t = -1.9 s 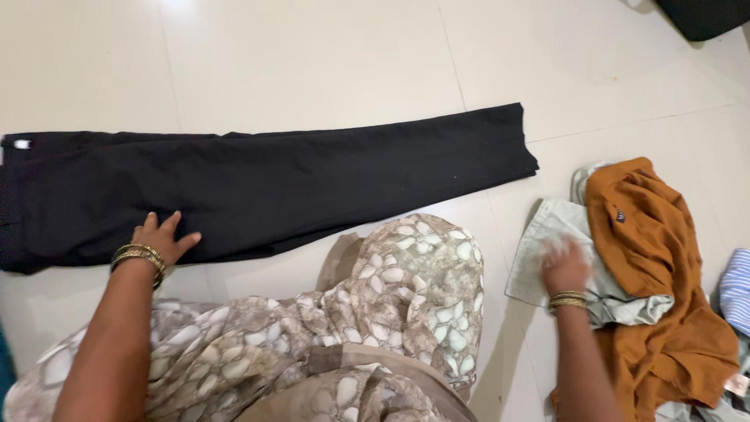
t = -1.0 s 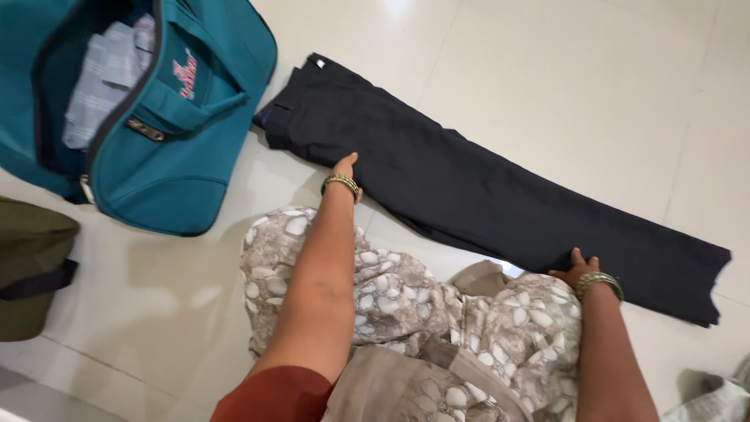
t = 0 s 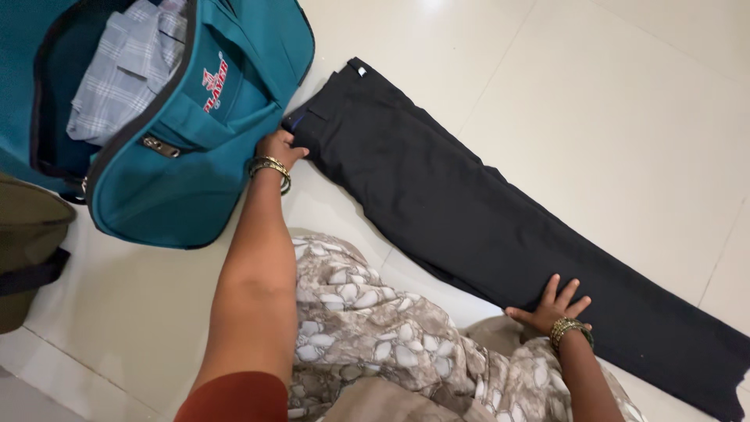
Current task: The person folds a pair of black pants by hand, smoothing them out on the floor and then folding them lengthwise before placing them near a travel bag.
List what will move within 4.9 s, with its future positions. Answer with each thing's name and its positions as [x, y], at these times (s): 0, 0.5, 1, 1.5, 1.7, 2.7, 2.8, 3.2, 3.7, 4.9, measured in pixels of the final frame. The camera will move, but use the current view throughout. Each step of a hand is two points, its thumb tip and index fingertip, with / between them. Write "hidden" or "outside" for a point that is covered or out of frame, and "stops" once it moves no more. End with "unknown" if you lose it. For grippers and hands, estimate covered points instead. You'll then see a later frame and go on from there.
black pants: [498, 240] [500, 237] [496, 237] [493, 233] [493, 232] [486, 230] [485, 231] [482, 229] [482, 232] [461, 245]
left hand: [305, 152]/[290, 140] [306, 113]/[302, 108] [312, 114]/[304, 110] [333, 93]/[319, 84] [335, 73]/[329, 63] [337, 81]/[316, 68] [336, 79]/[319, 67] [348, 89]/[328, 51] [409, 195]/[411, 161] [448, 223]/[455, 189]
right hand: [506, 311]/[554, 277] [504, 311]/[553, 276] [501, 311]/[549, 278] [499, 313]/[548, 279] [499, 316]/[546, 279] [496, 317]/[544, 279] [495, 319]/[543, 281] [495, 316]/[541, 279] [464, 265]/[486, 241] [563, 291]/[591, 279]

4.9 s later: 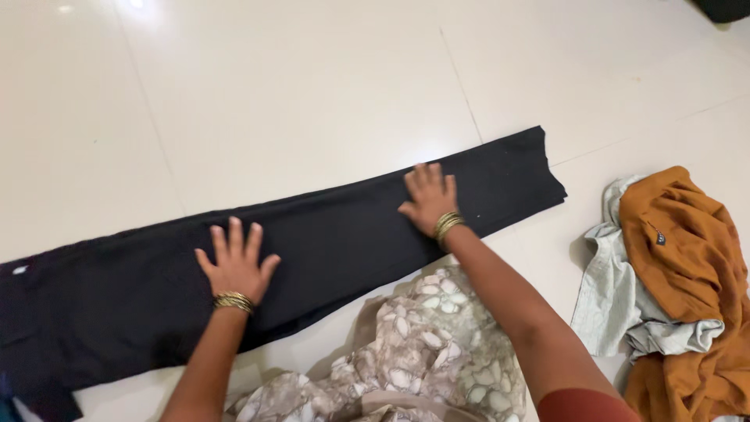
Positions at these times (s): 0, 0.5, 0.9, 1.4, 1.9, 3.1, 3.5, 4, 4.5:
black pants: [299, 256] [302, 251] [301, 246] [303, 242] [307, 234] [311, 231] [305, 232] [306, 234] [309, 237]
left hand: [270, 253]/[245, 222] [271, 256]/[250, 227] [267, 252]/[246, 223] [265, 250]/[244, 221] [263, 248]/[241, 219] [264, 247]/[242, 218] [262, 248]/[241, 220] [259, 256]/[233, 228] [344, 250]/[329, 218]
right hand: [410, 197]/[420, 165] [518, 165]/[553, 154] [440, 242]/[433, 217] [431, 202]/[440, 173] [499, 151]/[520, 125] [499, 201]/[500, 201] [524, 188]/[545, 170] [467, 202]/[475, 176] [379, 233]/[368, 200]

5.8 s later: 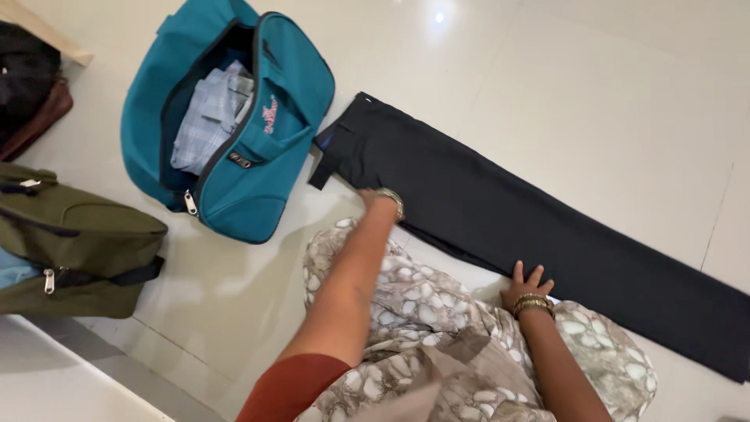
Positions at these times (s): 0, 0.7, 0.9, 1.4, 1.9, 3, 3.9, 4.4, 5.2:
black pants: [504, 223] [489, 216] [494, 218] [494, 216] [488, 216] [501, 217] [513, 227] [507, 225] [504, 221]
left hand: [402, 213]/[396, 197] [340, 174]/[329, 163] [343, 164]/[339, 155] [361, 159]/[356, 153] [360, 162]/[358, 154] [335, 175]/[326, 174] [334, 160]/[325, 169] [349, 181]/[328, 168] [349, 156]/[344, 151]
right hand: [499, 288]/[518, 260] [517, 292]/[517, 266] [517, 301]/[520, 267] [508, 306]/[516, 264] [509, 308]/[515, 266] [515, 298]/[520, 264] [511, 302]/[516, 270] [509, 311]/[514, 271] [508, 313]/[515, 274]

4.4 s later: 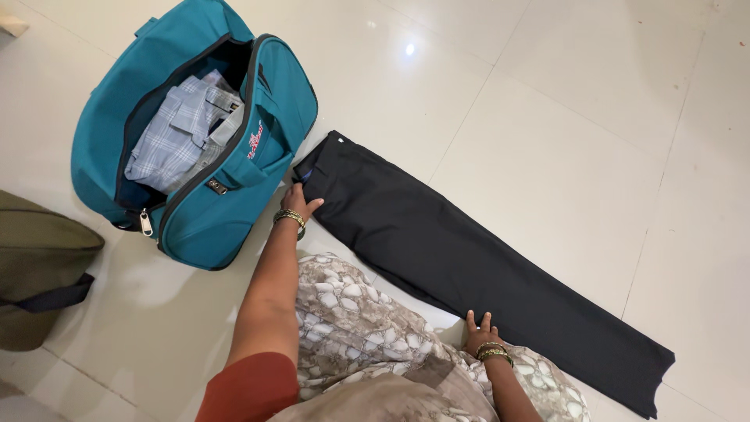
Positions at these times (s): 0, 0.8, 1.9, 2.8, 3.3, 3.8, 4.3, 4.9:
black pants: [469, 264] [467, 260] [463, 259] [467, 260] [460, 256] [460, 254] [465, 255] [447, 253]
left hand: [321, 199]/[301, 182] [328, 175]/[325, 169] [320, 149]/[314, 149] [338, 152]/[331, 138] [350, 122]/[341, 116] [367, 221]/[360, 210] [342, 189]/[341, 186] [410, 291]/[410, 276]
right hand: [460, 347]/[468, 309] [459, 349]/[468, 311] [454, 352]/[470, 313] [460, 356]/[471, 315] [461, 356]/[471, 316] [464, 354]/[473, 313] [459, 349]/[472, 310] [428, 299]/[434, 279]

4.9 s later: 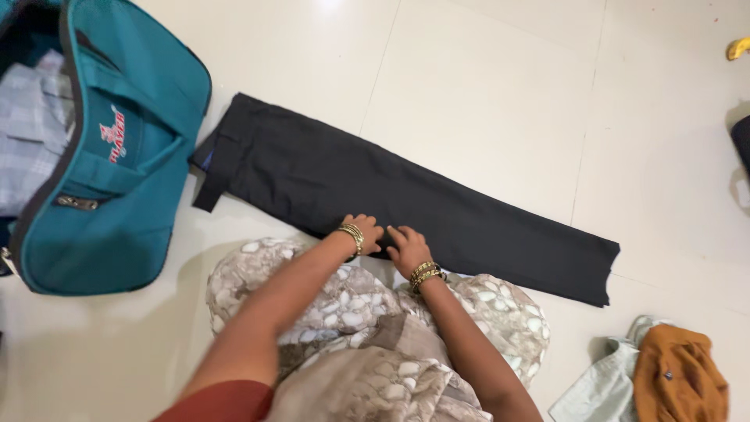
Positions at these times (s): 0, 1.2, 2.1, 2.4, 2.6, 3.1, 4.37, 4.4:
black pants: [404, 202] [400, 208] [404, 216] [403, 213] [403, 213] [415, 217] [427, 211] [428, 211]
left hand: [374, 247]/[373, 233] [320, 134]/[308, 104] [368, 201]/[364, 169] [368, 199]/[364, 168] [368, 203]/[365, 171] [341, 232]/[341, 209] [337, 177]/[323, 182] [339, 178]/[324, 181]
right hand: [396, 251]/[398, 230] [545, 241]/[567, 236] [583, 293]/[611, 313] [601, 313]/[615, 327] [599, 316]/[612, 330] [606, 320]/[610, 325] [509, 315]/[520, 307] [509, 314]/[519, 308]

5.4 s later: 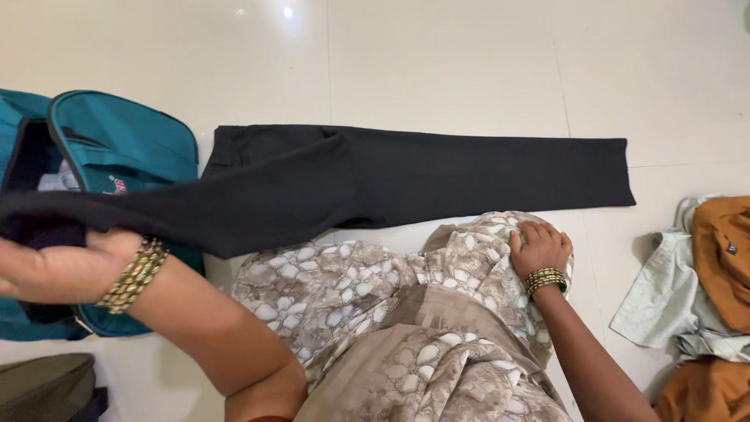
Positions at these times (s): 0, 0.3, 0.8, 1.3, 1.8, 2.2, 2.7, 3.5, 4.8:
black pants: [404, 177] [403, 176] [397, 174] [389, 161] stops
left hand: outside [181, 161]/[143, 152] [350, 212]/[343, 197] [402, 190]/[395, 170] [383, 154]/[368, 129] [357, 143]/[346, 119] [438, 198]/[435, 170] [410, 162]/[409, 137] [386, 168]/[372, 143]
right hand: [514, 234]/[521, 226] [511, 231]/[517, 224] [499, 230]/[506, 223] [398, 197]/[401, 174] [414, 167]/[420, 144] [527, 151]/[548, 140] [458, 190]/[455, 167] [417, 152]/[420, 131] [550, 185]/[571, 173]

